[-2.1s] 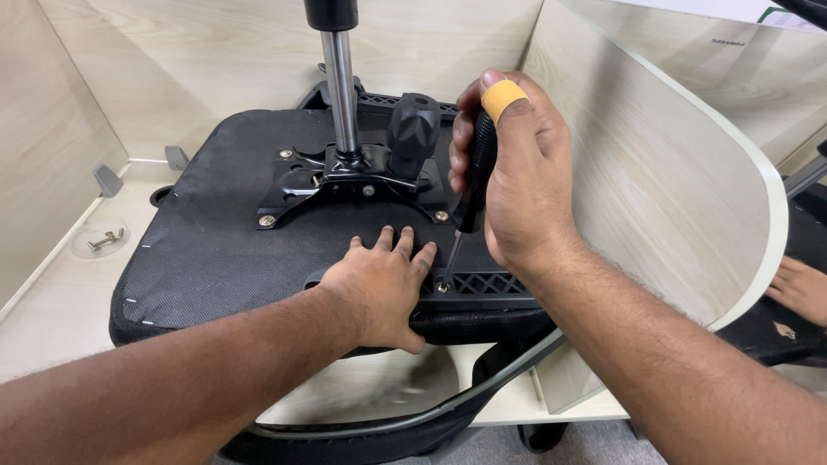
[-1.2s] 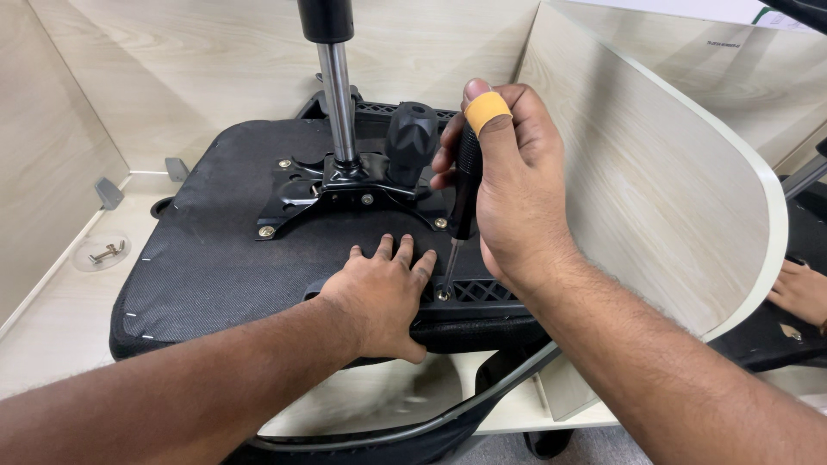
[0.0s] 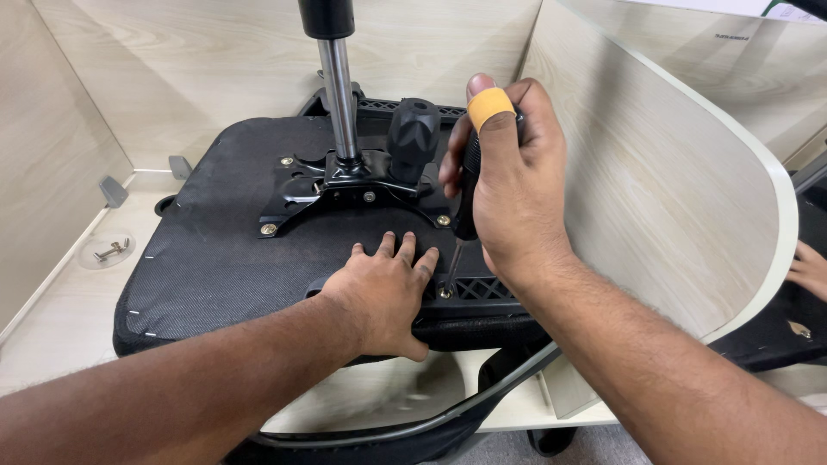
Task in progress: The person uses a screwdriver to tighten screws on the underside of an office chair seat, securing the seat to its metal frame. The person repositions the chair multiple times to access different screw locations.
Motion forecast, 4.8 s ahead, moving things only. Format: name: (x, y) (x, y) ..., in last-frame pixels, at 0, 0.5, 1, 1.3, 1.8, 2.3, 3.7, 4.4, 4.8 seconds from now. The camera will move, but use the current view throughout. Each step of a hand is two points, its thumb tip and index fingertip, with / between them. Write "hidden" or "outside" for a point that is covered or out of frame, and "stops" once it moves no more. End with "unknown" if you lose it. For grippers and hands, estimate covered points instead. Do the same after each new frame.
right hand: (481, 87)/(478, 122) (495, 84)/(470, 122) (497, 86)/(466, 124) (500, 84)/(465, 125) (480, 89)/(467, 119) (481, 95)/(451, 127) (497, 92)/(472, 116) (455, 107)/(468, 123) (474, 139)/(493, 146)

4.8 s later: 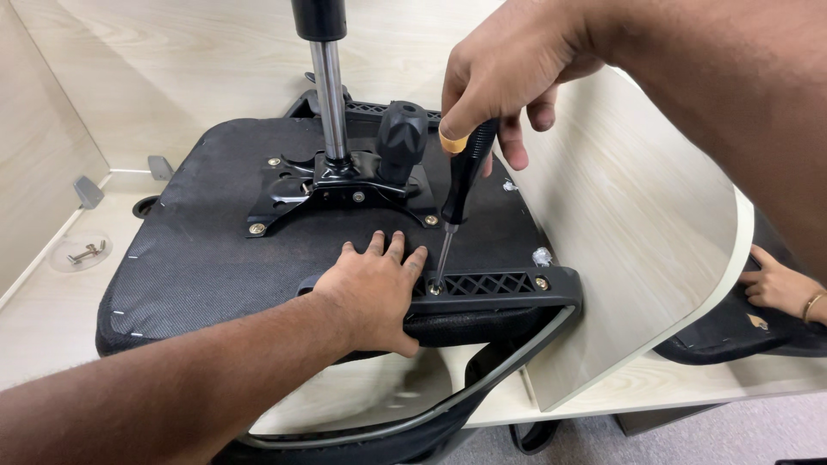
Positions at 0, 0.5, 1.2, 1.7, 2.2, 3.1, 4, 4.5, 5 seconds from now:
black-handled screwdriver: (459, 191) (460, 183) (497, 211) (609, 228) (552, 448) (511, 344) (537, 324) (519, 327) (533, 334)
black office chair seat with armrests and gas lift: (336, 225) (336, 225) (336, 225) (336, 225) (374, 227) (397, 198) (393, 190) (404, 218) (401, 220)
left hand: (409, 352)/(415, 248) (404, 344)/(419, 246) (410, 347)/(426, 248) (414, 358)/(431, 256) (413, 359)/(434, 255) (423, 318)/(452, 226) (404, 124)/(372, 66) (379, 176)/(371, 139) (372, 169)/(364, 148)
right hand: (464, 142)/(482, 149) (473, 158)/(465, 162) (509, 190)/(507, 197) (616, 146)/(612, 158) (551, 316)/(509, 364) (546, 227)/(523, 275) (562, 204)/(549, 252) (570, 214)/(560, 251) (557, 226)/(558, 259)

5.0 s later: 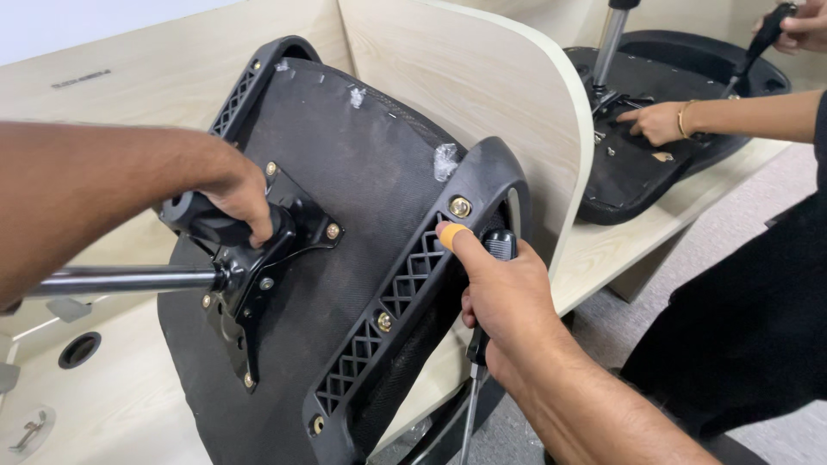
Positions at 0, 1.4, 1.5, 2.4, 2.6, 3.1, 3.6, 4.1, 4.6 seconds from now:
black-handled screwdriver: (479, 342) (422, 225) (402, 215) (356, 174) (338, 160) (322, 133) (305, 148) (307, 169) (264, 136)
black office chair seat with armrests and gas lift: (317, 271) (211, 275) (189, 286) (144, 312) (128, 315) (165, 269) (148, 290) (139, 306) (142, 291)
left hand: (254, 247)/(235, 224) (117, 329)/(77, 325) (105, 348)/(57, 341) (73, 384)/(17, 411) (70, 374)/outside (44, 362)/outside (143, 335)/(9, 299) (120, 378)/outside (41, 405)/outside
right hand: (445, 228)/(466, 253) (339, 186)/(371, 166) (319, 184)/(353, 164) (235, 127)/(269, 124) (229, 111)/(256, 110) (246, 86)/(267, 112) (194, 100)/(230, 111) (184, 124)/(218, 116) (187, 138)/(218, 126)

